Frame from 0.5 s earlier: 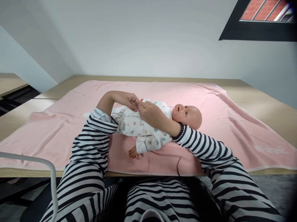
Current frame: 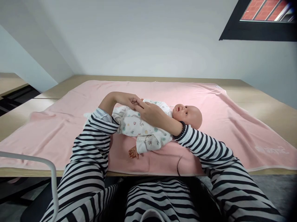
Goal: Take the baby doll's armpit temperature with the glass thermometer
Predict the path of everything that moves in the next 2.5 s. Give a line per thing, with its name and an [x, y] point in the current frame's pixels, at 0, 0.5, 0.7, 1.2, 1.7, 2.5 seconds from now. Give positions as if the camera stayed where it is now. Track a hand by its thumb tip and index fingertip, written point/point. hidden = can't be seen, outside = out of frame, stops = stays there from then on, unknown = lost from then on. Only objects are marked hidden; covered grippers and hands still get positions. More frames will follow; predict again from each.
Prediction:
right hand: [135, 120]/[134, 111] [150, 110]/[144, 109] [159, 112]/[157, 112] [167, 113]/[166, 113] [173, 104]/[169, 103] [176, 103]/[173, 100]

